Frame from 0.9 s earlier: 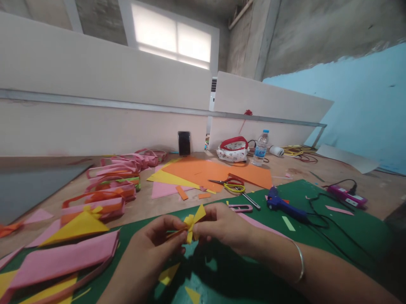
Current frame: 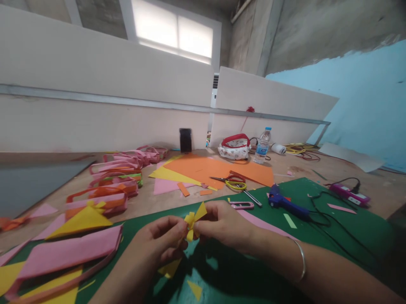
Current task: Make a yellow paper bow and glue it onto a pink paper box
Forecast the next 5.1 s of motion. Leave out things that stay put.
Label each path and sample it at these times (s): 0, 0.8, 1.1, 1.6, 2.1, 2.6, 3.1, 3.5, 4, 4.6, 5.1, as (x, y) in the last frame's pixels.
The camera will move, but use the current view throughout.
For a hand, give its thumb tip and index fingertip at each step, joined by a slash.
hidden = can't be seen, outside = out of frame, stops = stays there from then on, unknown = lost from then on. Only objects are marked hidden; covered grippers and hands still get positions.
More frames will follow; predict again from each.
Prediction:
yellow paper bow: (190, 221) (189, 225) (192, 216) (187, 220) (194, 223) (190, 225) (192, 225) (192, 229) (193, 231) (191, 233) (197, 236)
small yellow paper scrap: hidden hidden hidden hidden hidden hidden hidden hidden hidden (187, 221) (197, 196)
left hand: (194, 223)/(188, 229) (197, 229)/(191, 233) (197, 240)/(190, 222) (190, 223)/(190, 232) (176, 223)/(171, 211) (175, 219)/(171, 209) (198, 223)/(192, 229) (203, 232)/(196, 240) (204, 234)/(196, 244) (198, 239)/(193, 247) (202, 235)/(197, 246)
right hand: (197, 233)/(191, 232) (192, 235)/(187, 237) (196, 229)/(193, 228) (192, 234)/(190, 228) (197, 233)/(194, 227) (196, 229)/(197, 225) (199, 223)/(198, 219) (194, 227)/(195, 227) (195, 228)/(197, 229) (191, 231)/(194, 233) (209, 203)/(200, 193)

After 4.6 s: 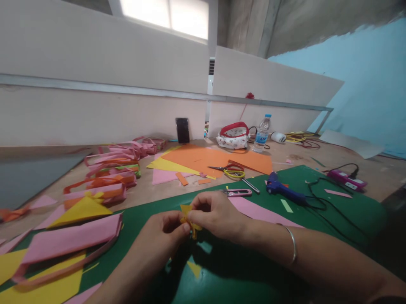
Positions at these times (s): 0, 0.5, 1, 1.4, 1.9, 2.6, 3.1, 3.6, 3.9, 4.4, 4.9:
yellow paper bow: (188, 220) (194, 222) (186, 215) (178, 212) (181, 214) (179, 212) (180, 213) (182, 217) stops
pink-handled thread snips: (237, 193) (237, 193) (237, 193) (237, 193) (225, 180) (196, 210) (197, 214) (198, 218) stops
small yellow paper scrap: (185, 209) (195, 185) (200, 195) (204, 203) stops
left hand: (195, 225)/(191, 232) (199, 221)/(195, 231) (201, 222)/(195, 217) (191, 212)/(182, 210) (189, 213)/(180, 205) (187, 213)/(180, 202) (189, 214)/(183, 206) (190, 218)/(186, 210) stops
right hand: (188, 217)/(191, 219) (206, 190)/(197, 181) (193, 216)/(190, 216) (224, 183)/(223, 183) (231, 183)/(228, 185) (200, 217)/(211, 227) (200, 220)/(215, 227) (202, 222)/(215, 233) (202, 223)/(212, 232) (202, 223)/(214, 232) (202, 223)/(204, 234)

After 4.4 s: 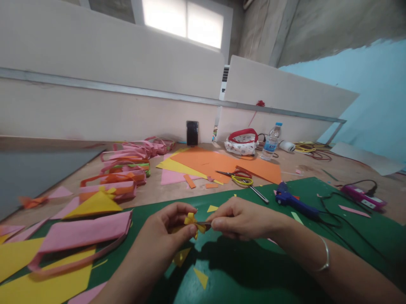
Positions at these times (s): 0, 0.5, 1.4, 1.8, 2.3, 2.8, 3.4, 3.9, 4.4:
yellow paper bow: (192, 221) (193, 222) (195, 219) (203, 210) (201, 216) (201, 214) (199, 213) (195, 212) (191, 210)
pink-handled thread snips: (209, 224) (209, 224) (226, 200) hidden hidden hidden (247, 206) stops
left hand: (202, 225)/(195, 215) (204, 223)/(197, 214) (205, 218)/(195, 210) (209, 222)/(198, 211) (203, 211)/(199, 219) (205, 210)/(200, 217) (203, 214)/(197, 216) unknown
right hand: (213, 229)/(225, 240) (213, 229)/(214, 241) (212, 210)/(211, 202) (210, 215)/(212, 216) (202, 211)/(204, 210) (203, 229)/(209, 229) (194, 224)/(202, 227) (216, 232)/(225, 238) (206, 211)/(200, 196)

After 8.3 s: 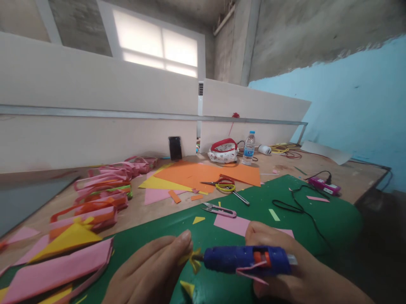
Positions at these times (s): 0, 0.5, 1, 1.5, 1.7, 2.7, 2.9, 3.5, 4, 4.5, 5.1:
yellow paper bow: (192, 257) (191, 257) (191, 243) (189, 238) (193, 244) (181, 211) (179, 224) (179, 231) (179, 256) (173, 239) (172, 244)
blue hot glue gun: (244, 259) (242, 261) (265, 223) (272, 195) stops
pink paper box with handles: (62, 270) (62, 270) (62, 270) (62, 270) (62, 270) hidden hidden (122, 260) (141, 249) (159, 239) (156, 251)
large yellow paper triangle: (71, 240) (71, 240) (71, 240) (71, 240) (71, 240) hidden hidden (123, 233) (120, 233) (116, 233) (116, 233)
left hand: (170, 256)/(181, 245) (169, 260)/(179, 244) (176, 249)/(181, 221) (182, 241)/(168, 208) (187, 243)/(170, 209) unknown
right hand: (249, 286)/(258, 278) (248, 286)/(259, 278) (261, 243)/(259, 238) (246, 224)/(242, 201) (207, 287)/(208, 237) (187, 204)/(189, 203) (186, 215)/(187, 213) (184, 223)/(186, 222) (182, 243)/(185, 237) (179, 231)/(178, 229) (177, 235)/(174, 233)

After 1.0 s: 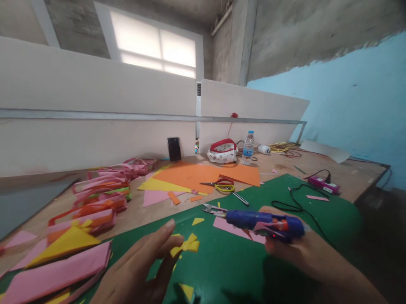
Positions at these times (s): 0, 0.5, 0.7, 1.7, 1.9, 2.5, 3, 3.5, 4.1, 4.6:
yellow paper bow: (188, 245) (188, 239) (191, 246) (179, 212) (177, 225) (177, 233) (177, 257) (171, 241) (170, 245) (172, 247)
blue hot glue gun: (263, 223) (271, 195) stops
pink paper box with handles: (60, 274) (60, 274) (60, 274) hidden hidden (121, 262) (139, 251) (157, 240) (153, 252) (160, 256)
large yellow paper triangle: (70, 242) (70, 242) (70, 242) hidden hidden (121, 235) (117, 235) (114, 235) stops
left hand: (174, 251)/(179, 223) (180, 243)/(165, 209) (185, 245)/(168, 210) unknown
right hand: (259, 244)/(258, 238) (244, 224)/(241, 202) (204, 289)/(205, 238) (185, 205)/(187, 204) (184, 217)/(186, 214) (182, 224)/(185, 223) (180, 245)/(183, 239) (177, 233)/(176, 231) (176, 236)/(172, 235) (181, 234)/(177, 233)

